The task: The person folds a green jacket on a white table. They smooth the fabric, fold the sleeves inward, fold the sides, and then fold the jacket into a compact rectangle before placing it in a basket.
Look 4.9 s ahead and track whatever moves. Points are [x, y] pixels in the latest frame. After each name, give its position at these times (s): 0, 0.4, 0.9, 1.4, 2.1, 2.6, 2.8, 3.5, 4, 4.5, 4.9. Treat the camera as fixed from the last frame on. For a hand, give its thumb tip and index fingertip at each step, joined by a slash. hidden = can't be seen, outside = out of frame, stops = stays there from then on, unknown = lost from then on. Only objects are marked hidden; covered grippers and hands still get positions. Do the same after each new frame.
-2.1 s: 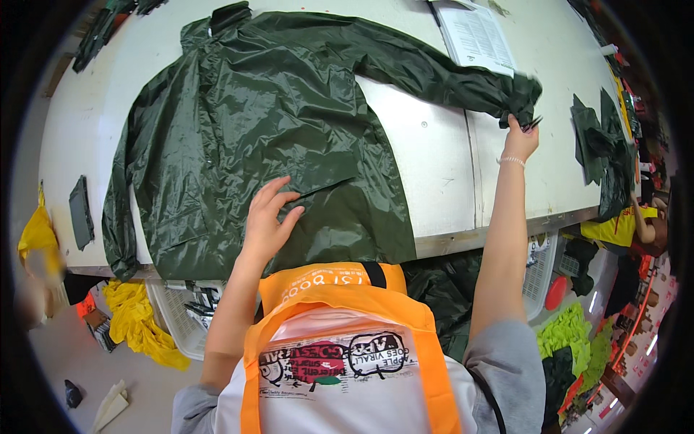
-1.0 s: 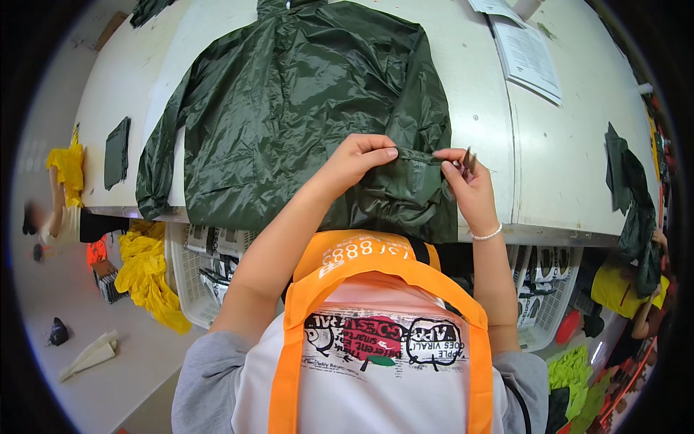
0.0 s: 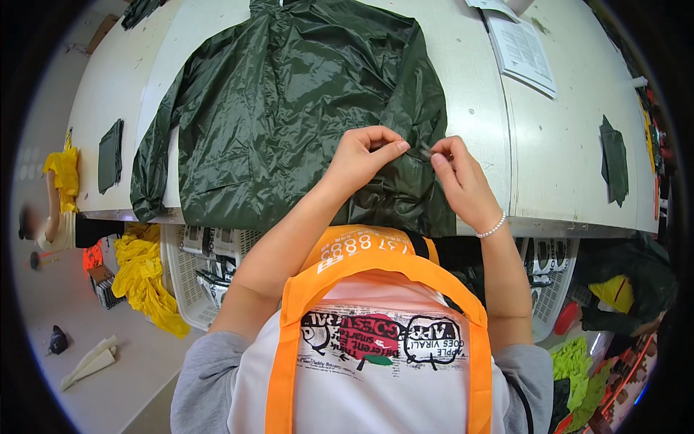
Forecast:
small pink thread snips: [437, 163] [435, 162] [433, 164] [431, 166] [447, 156] [436, 158] [448, 155] [442, 165] [438, 162] [429, 170] [446, 181]
left hand: [403, 146]/[403, 148] [402, 144]/[405, 143] [405, 148]/[407, 149] [406, 151]/[407, 153] [270, 223]/[262, 217] [392, 173]/[397, 130] [400, 162]/[406, 145] [404, 147]/[410, 145] [406, 149]/[408, 146] [352, 120]/[358, 127] [414, 133]/[416, 140]
right hand: [430, 159]/[436, 153] [424, 163]/[431, 158] [421, 166]/[429, 163] [420, 169]/[427, 165] [423, 159]/[427, 153] [408, 158]/[412, 149] [424, 150]/[427, 143] [428, 168]/[436, 161] [420, 166]/[431, 159] [407, 180]/[420, 169] [440, 187]/[446, 178]

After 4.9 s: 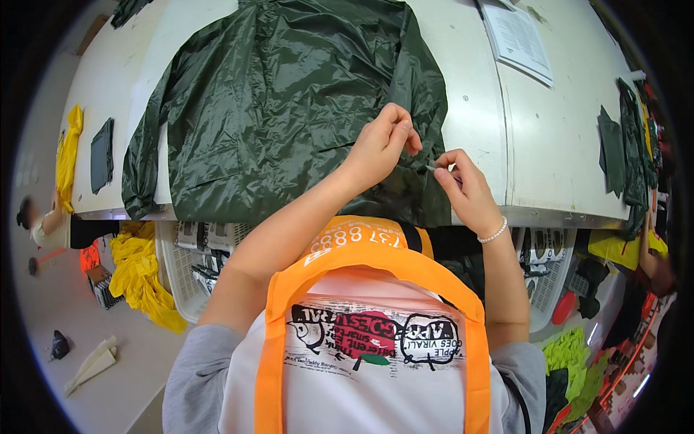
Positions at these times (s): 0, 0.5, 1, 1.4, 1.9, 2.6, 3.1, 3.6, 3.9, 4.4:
small pink thread snips: [440, 169] [429, 169] [439, 170] [428, 161] [422, 164] [434, 151] [438, 161] [447, 164] [439, 156] [456, 160]
left hand: [406, 120]/[408, 127] [415, 126]/[415, 132] [275, 208]/[266, 210] [402, 166]/[406, 146] [401, 171]/[404, 149] [405, 161]/[402, 155] [405, 157]/[406, 147] [406, 141]/[403, 131] [412, 145]/[408, 134] [411, 135]/[409, 119]
right hand: [433, 176]/[439, 167] [422, 172]/[434, 168] [423, 171]/[431, 164] [425, 167]/[430, 163] [416, 170]/[423, 164] [423, 153]/[430, 146] [423, 164]/[430, 159] [439, 166]/[445, 159] [432, 161]/[440, 154] [431, 169]/[445, 155]

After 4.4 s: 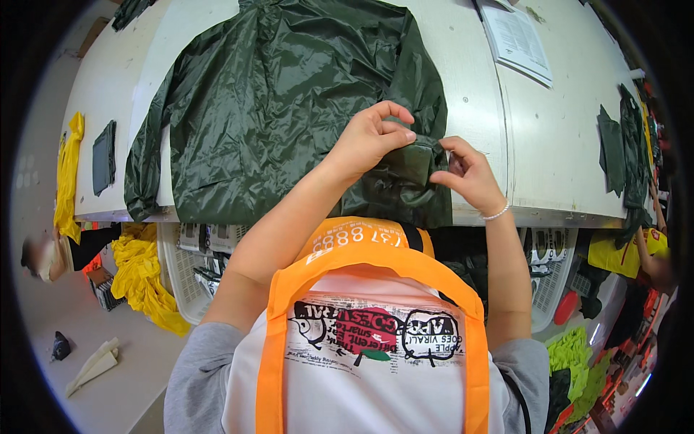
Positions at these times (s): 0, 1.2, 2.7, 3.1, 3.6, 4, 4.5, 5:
dark green rain jacket: [297, 119] [290, 121] [304, 117] [300, 120] [284, 126] [281, 118] [291, 54] [286, 127]
small pink thread snips: [457, 161] hidden [457, 181] [458, 181] [460, 182] hidden hidden hidden
left hand: [411, 137]/[409, 121] [386, 102]/[376, 85] [414, 172]/[413, 170] [409, 184]/[407, 179] [396, 213]/[396, 186] [257, 215]/[236, 188] [271, 59]/[253, 42] [285, 131]/[278, 102]
right hand: [431, 170]/[445, 156] [447, 121]/[467, 121] [444, 180]/[452, 172] [449, 183]/[455, 178] [426, 186]/[435, 167] [377, 214]/[383, 196] [387, 60]/[391, 43] [347, 126]/[345, 106]

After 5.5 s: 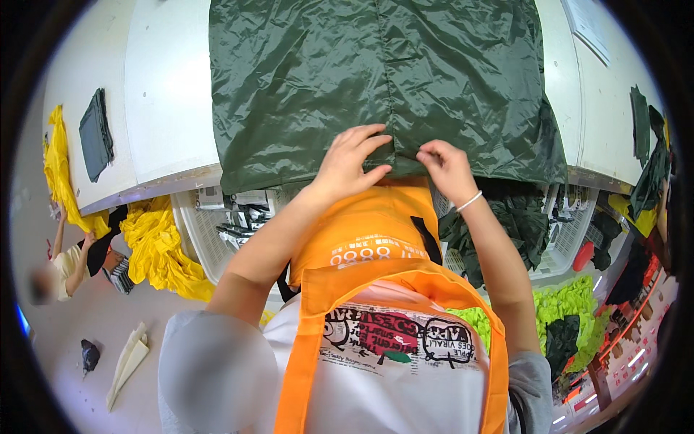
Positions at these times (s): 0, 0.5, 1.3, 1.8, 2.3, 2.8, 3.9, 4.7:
dark green rain jacket: [380, 71] [384, 51] [365, 45] [362, 44] [360, 37] [367, 31] [391, 1] [407, 5]
small pink thread snips: hidden hidden [402, 144] [413, 145] [389, 139] [394, 138] hidden [600, 82]
left hand: [383, 162]/[387, 135] [385, 168]/[387, 146] [363, 142]/[361, 136] [352, 122]/[351, 121] [349, 120]/[344, 131] [348, 113]/[351, 118] [432, 32]/[420, 3] outside
right hand: [419, 157]/[422, 153] [449, 128]/[447, 135] [393, 148]/[400, 137] [396, 144]/[406, 128] [371, 133]/[385, 119] [374, 132]/[384, 119] [446, 214]/[445, 210] [523, 14]/[519, 16]

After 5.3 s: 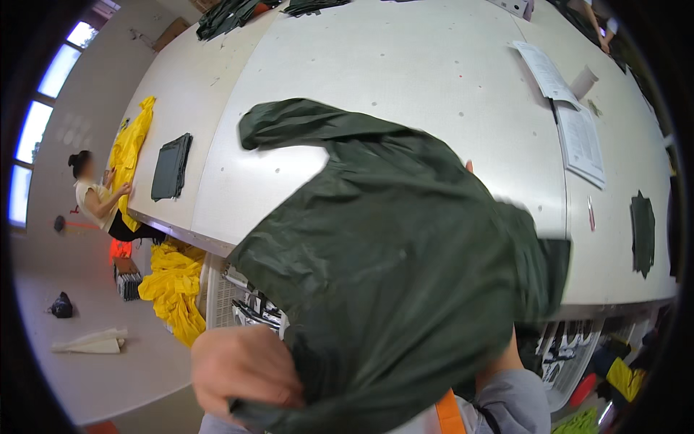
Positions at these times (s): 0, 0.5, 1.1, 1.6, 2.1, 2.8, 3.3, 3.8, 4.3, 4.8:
dark green rain jacket: [390, 260] [418, 343] [227, 207] [313, 188] [305, 174] [293, 193] [289, 200] [301, 192] [347, 175] [391, 182]
left hand: [262, 408]/[294, 387] [285, 404]/[292, 405] [170, 276]/[179, 265] [257, 213]/[238, 195] [223, 185]/[211, 172] [217, 187]/[200, 176] [204, 252]/[212, 262] [225, 210]/[213, 196] [249, 220]/[239, 201] [253, 229]/[237, 216]
right hand: [457, 202]/[455, 193] [546, 400]/[564, 384] [264, 16]/outside [421, 175]/[431, 150] [433, 123]/[436, 104] [372, 184]/[371, 154] [397, 224]/[414, 203] [377, 218]/[396, 192] [506, 260]/[521, 255] [542, 274]/[539, 284]

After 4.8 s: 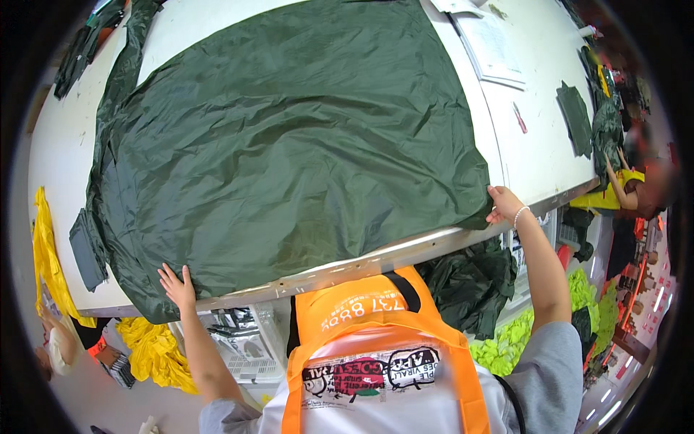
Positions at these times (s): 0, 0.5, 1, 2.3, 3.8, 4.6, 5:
dark green rain jacket: [293, 152] [319, 141] [320, 147] [365, 115] [233, 204] [188, 204] [216, 166]
left hand: [184, 267]/[164, 263] [178, 274]/[161, 274] [173, 269]/[159, 269] [305, 135]/[278, 106] [183, 306]/[179, 306] [81, 252]/[90, 248] [132, 267]/[125, 268]
right hand: [490, 183]/[489, 192] [592, 126]/[582, 125] [510, 186]/[509, 193] [474, 76]/[475, 80] [435, 248]/[432, 232] [433, 93]/[440, 84] [409, 117]/[412, 96]

